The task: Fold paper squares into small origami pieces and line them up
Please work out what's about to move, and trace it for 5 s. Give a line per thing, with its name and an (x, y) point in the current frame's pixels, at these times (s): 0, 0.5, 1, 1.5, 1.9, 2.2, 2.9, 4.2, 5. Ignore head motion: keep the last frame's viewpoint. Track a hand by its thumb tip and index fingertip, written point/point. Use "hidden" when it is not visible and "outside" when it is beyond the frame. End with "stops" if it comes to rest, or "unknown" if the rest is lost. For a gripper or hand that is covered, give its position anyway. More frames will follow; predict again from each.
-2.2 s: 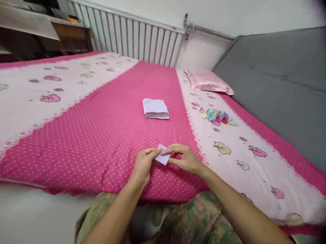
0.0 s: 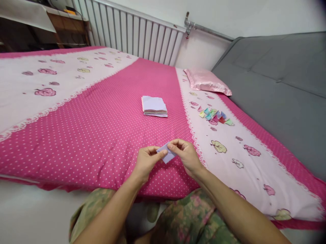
folded lavender origami piece: (167, 153) (168, 155) (170, 152) (166, 149) (159, 144) (163, 155) (161, 156) (166, 152) (167, 148)
left hand: (168, 152)/(167, 153) (165, 149)/(169, 154) (161, 149)/(164, 142) (163, 154)/(169, 147) (161, 147)/(161, 143) (164, 149)/(164, 149) (162, 149)/(163, 155) (167, 157)/(167, 147) (169, 154)/(170, 148)
right hand: (168, 145)/(169, 147) (168, 146)/(171, 150) (171, 142)/(169, 146) (171, 141)/(167, 148) (163, 150)/(161, 147) (167, 150)/(166, 151) (168, 162)/(162, 157) (167, 151)/(169, 152) (168, 150)/(171, 150)

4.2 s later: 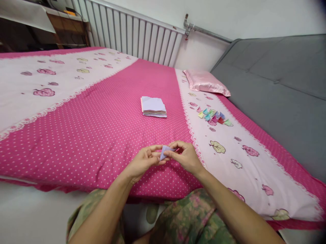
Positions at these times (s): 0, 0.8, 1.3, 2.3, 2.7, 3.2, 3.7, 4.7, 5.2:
left hand: (166, 157)/(166, 148) (168, 154)/(170, 148) (166, 153)/(170, 148) (160, 148)/(163, 151) (162, 149)/(164, 151) (163, 147)/(164, 155) (164, 150)/(165, 159) (168, 152)/(168, 142) (169, 155)/(169, 144)

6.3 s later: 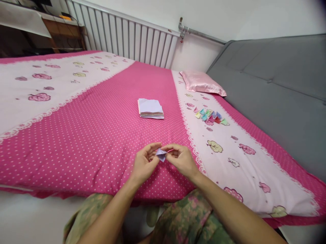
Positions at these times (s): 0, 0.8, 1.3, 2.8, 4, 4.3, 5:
left hand: (162, 157)/(162, 145) (161, 152)/(164, 146) (165, 156)/(160, 140) (168, 159)/(163, 166) (158, 154)/(159, 153) stops
right hand: (166, 155)/(161, 150) (169, 153)/(162, 150) (165, 154)/(166, 144) (168, 148)/(168, 155) (162, 153)/(159, 151) (163, 153)/(160, 152) (163, 153)/(161, 154)

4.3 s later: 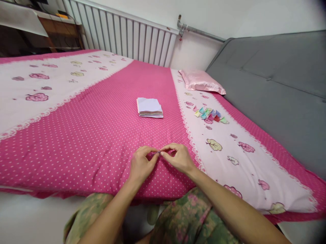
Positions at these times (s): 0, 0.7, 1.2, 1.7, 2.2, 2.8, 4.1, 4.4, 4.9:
left hand: (157, 153)/(158, 153) (158, 154)/(160, 153) (154, 152)/(156, 152) (155, 153)/(157, 153) (149, 155)/(152, 154) (150, 155)/(153, 156) (154, 156)/(153, 156) (150, 155)/(150, 157) (153, 154)/(156, 157)
right hand: (163, 152)/(160, 151) (163, 152)/(160, 153) (164, 152)/(162, 153) (162, 153)/(160, 153) (166, 155)/(162, 154) (162, 163)/(156, 160) stops

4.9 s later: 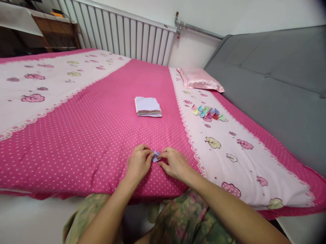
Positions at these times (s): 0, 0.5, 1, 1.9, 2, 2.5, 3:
folded lavender origami piece: (155, 157) (156, 156) (156, 157) (155, 150) (154, 149) (149, 149) (153, 145)
left hand: (152, 153)/(155, 156) (154, 156)/(155, 156) (152, 155)/(154, 157) (148, 145)/(148, 140) (145, 142)/(153, 139) (140, 139)/(152, 140) (142, 139)/(152, 140)
right hand: (160, 162)/(156, 159) (161, 162)/(157, 159) (158, 156)/(159, 155) (157, 151)/(156, 151) (157, 150)/(155, 149) (157, 158)/(155, 145) (160, 152)/(156, 150)

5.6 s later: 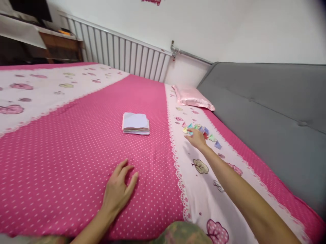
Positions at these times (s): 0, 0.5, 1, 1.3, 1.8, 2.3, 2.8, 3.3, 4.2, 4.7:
flat lavender paper square: (135, 121) (135, 121) (135, 121) (135, 121) (133, 122) (131, 123) (125, 178) (131, 175) (134, 177) (133, 178)
left hand: (137, 176)/(135, 168) (132, 173)/(132, 166) (126, 172)/(127, 166) (126, 171)/(127, 166) (125, 171)/(126, 166) (125, 171)/(126, 166) (112, 171)/(115, 162) (137, 188)/(144, 172) (137, 191)/(132, 164) (104, 176)/(112, 164)
right hand: (185, 135)/(186, 131) (141, 131)/(141, 122) (141, 131)/(140, 127) (137, 131)/(138, 126) (134, 131)/(136, 127) (137, 127)/(137, 127) (120, 201)/(122, 199) (118, 176)/(123, 160) (136, 178)/(144, 161) (164, 168)/(161, 155)

